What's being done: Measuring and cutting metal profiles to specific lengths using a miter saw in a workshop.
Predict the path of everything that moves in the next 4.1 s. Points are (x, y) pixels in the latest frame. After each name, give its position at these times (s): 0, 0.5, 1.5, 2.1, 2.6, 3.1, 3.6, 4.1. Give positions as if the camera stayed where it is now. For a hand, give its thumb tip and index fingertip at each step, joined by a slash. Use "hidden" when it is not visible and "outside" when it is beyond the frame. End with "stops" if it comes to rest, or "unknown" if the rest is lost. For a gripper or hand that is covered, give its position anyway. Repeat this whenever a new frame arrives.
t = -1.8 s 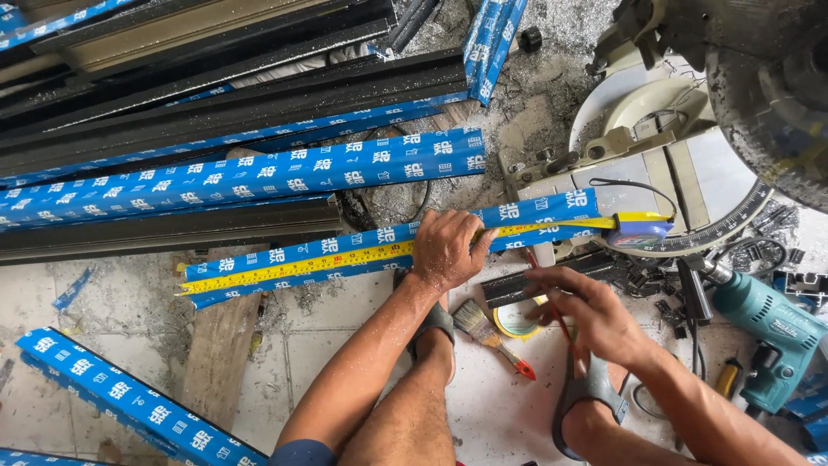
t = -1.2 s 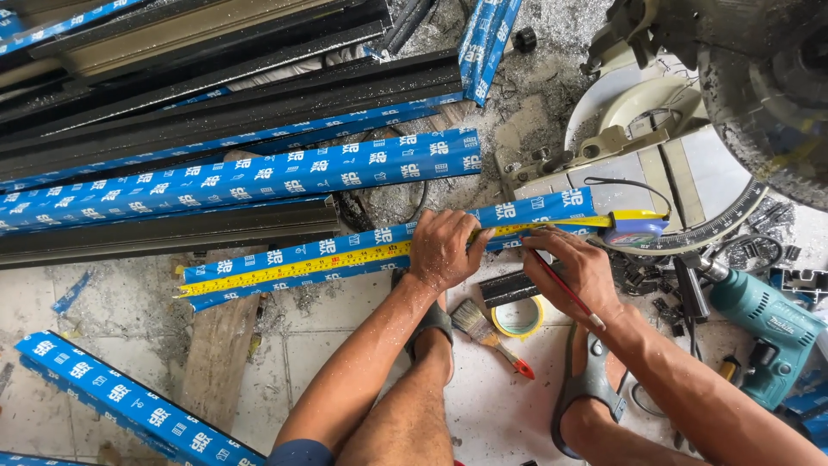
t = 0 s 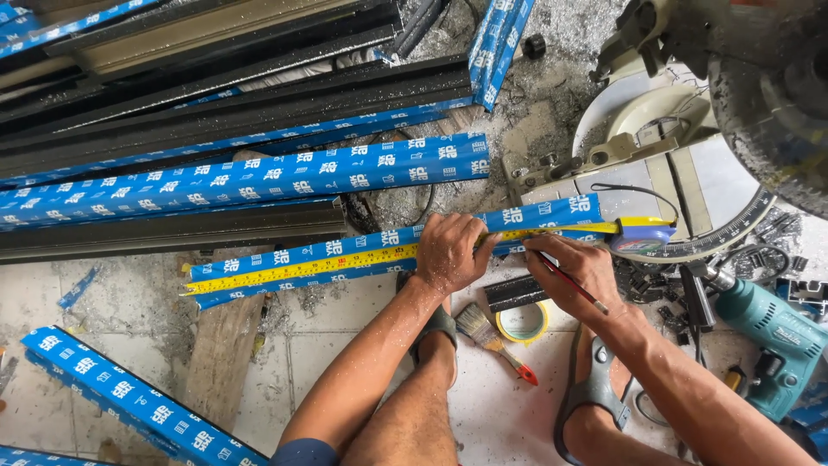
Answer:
blue film-wrapped metal profile: (392, 251) (392, 253) (393, 251) (396, 250) (400, 254) (402, 255) (504, 238) (531, 233)
tape measure with purple case and yellow blade: (642, 233) (642, 235) (645, 234) (658, 248) (563, 342) (538, 373) (543, 368) (543, 368)
red pencil: (569, 281) (569, 282) (627, 308) (685, 274) (599, 331) (549, 394) (477, 365) (477, 365)
Makita miter saw with teal handle: (737, 107) (737, 107) (737, 107) (737, 107) (737, 107) (737, 107) (737, 107) (789, 74)
left hand: (501, 235)/(481, 239) (501, 237)/(480, 239) (501, 236)/(482, 239) (486, 250)/(464, 251) (486, 333)/(475, 338) (402, 278)/(414, 236) (532, 249)/(547, 201) (573, 245)/(569, 194)
right hand: (526, 253)/(525, 248) (530, 255)/(526, 252) (567, 255)/(562, 243) (634, 265)/(668, 224) (541, 361)/(556, 343) (550, 389)/(526, 351) unknown

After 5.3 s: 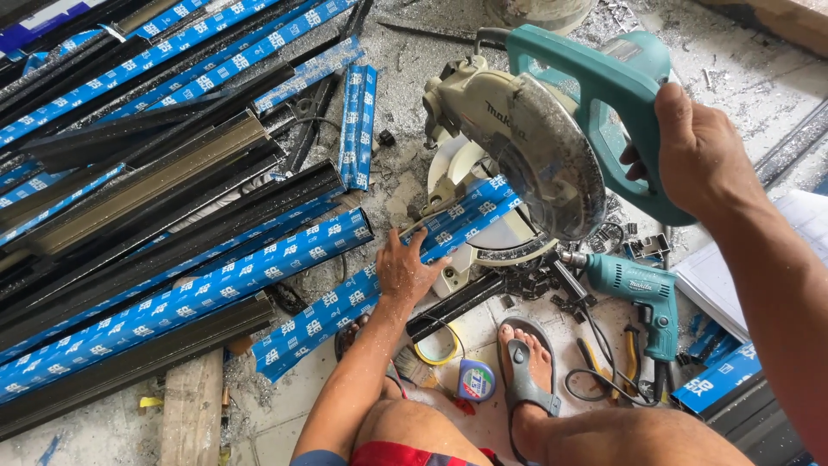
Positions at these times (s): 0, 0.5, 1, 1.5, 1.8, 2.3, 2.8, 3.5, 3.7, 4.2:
Makita miter saw with teal handle: (530, 149) (530, 148) (526, 148) (520, 152) stops
right hand: (669, 82)/(630, 144) (668, 80)/(633, 149) (671, 94)/(632, 148) (661, 94)/(625, 154) (661, 100)/(625, 155) (665, 130)/(634, 172) (655, 127)/(627, 170) (659, 141)/(627, 180) (661, 148)/(625, 187) (653, 163)/(622, 194)

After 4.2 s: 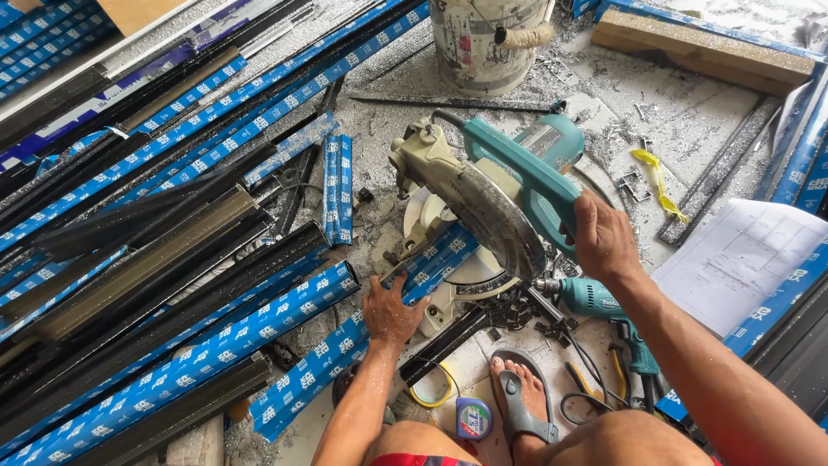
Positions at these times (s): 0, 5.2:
Makita miter saw with teal handle: (479, 199) (391, 313)
left hand: (428, 299)/(403, 275) outside
right hand: (578, 198)/(563, 226) (419, 352)/(401, 313)

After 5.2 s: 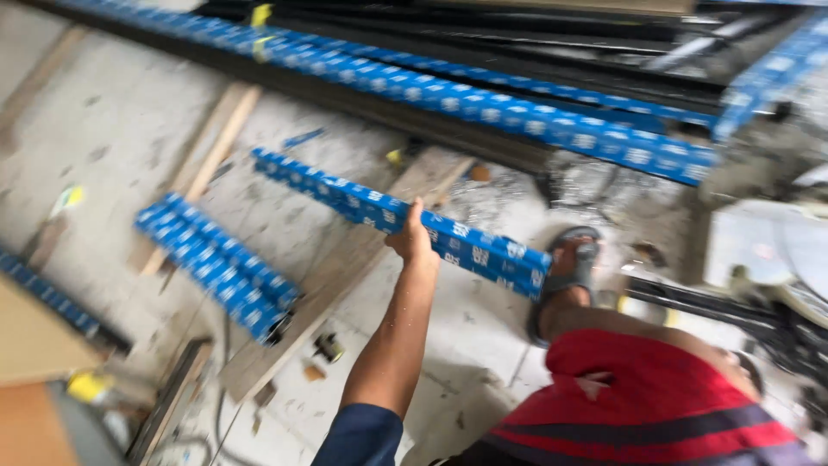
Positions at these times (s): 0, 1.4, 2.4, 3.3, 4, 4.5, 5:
blue film-wrapped metal profile: (401, 220) (595, 213) (609, 217) stops
Makita miter saw with teal handle: (776, 246) (776, 246) outside outside outside outside outside
left hand: (423, 195)/(397, 230) (643, 252)/(692, 215) (733, 263)/(748, 217) (732, 261)/(747, 218) stops
right hand: (763, 300)/(780, 255) outside outside outside outside outside outside

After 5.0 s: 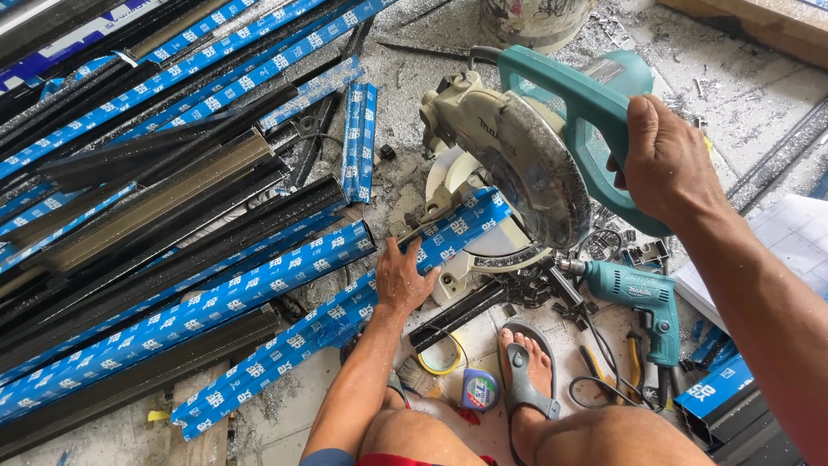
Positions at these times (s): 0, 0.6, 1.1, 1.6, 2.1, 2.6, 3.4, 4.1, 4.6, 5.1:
blue film-wrapped metal profile: (345, 309) (345, 309) (345, 310) (346, 310) (345, 308) (347, 308) (347, 306) (356, 304) (365, 301) (276, 374)
Makita miter saw with teal handle: (521, 158) (517, 163) (515, 167) (514, 168) (511, 169) (509, 175) (507, 173) (457, 170) stops
left hand: (438, 269)/(418, 237) (439, 270)/(418, 239) (439, 270)/(419, 240) (439, 270)/(419, 240) (440, 271)/(419, 239) (439, 270)/(419, 239) (437, 270)/(418, 238) (392, 316)/(363, 310) (313, 308)/(343, 327) (248, 379)/(259, 377)
right hand: (637, 100)/(618, 136) (639, 118)/(616, 146) (641, 123)/(617, 156) (641, 126)/(619, 161) (645, 135)/(620, 164) (646, 156)/(617, 175) (642, 175)/(617, 185) unknown

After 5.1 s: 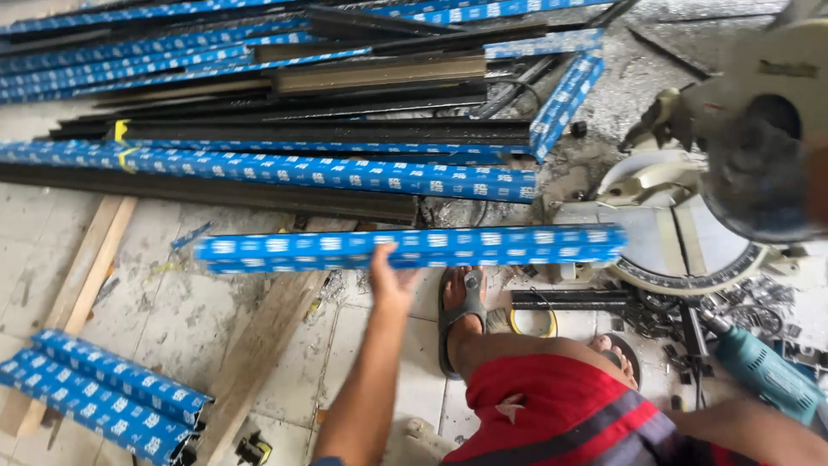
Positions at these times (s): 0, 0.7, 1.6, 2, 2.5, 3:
blue film-wrapped metal profile: (411, 249) (391, 234) (480, 268) stops
scrap of blue protective film: hidden hidden (449, 279) (455, 274) (439, 243) (433, 222)
left hand: (397, 237)/(392, 245) (384, 266)/(375, 229) (452, 248)/(438, 260) (466, 265)/(465, 250) (436, 210)/(433, 212) (452, 233)/(461, 226)
right hand: (752, 159)/(781, 112) (606, 314)/(628, 253) (566, 289)/(557, 242) stops

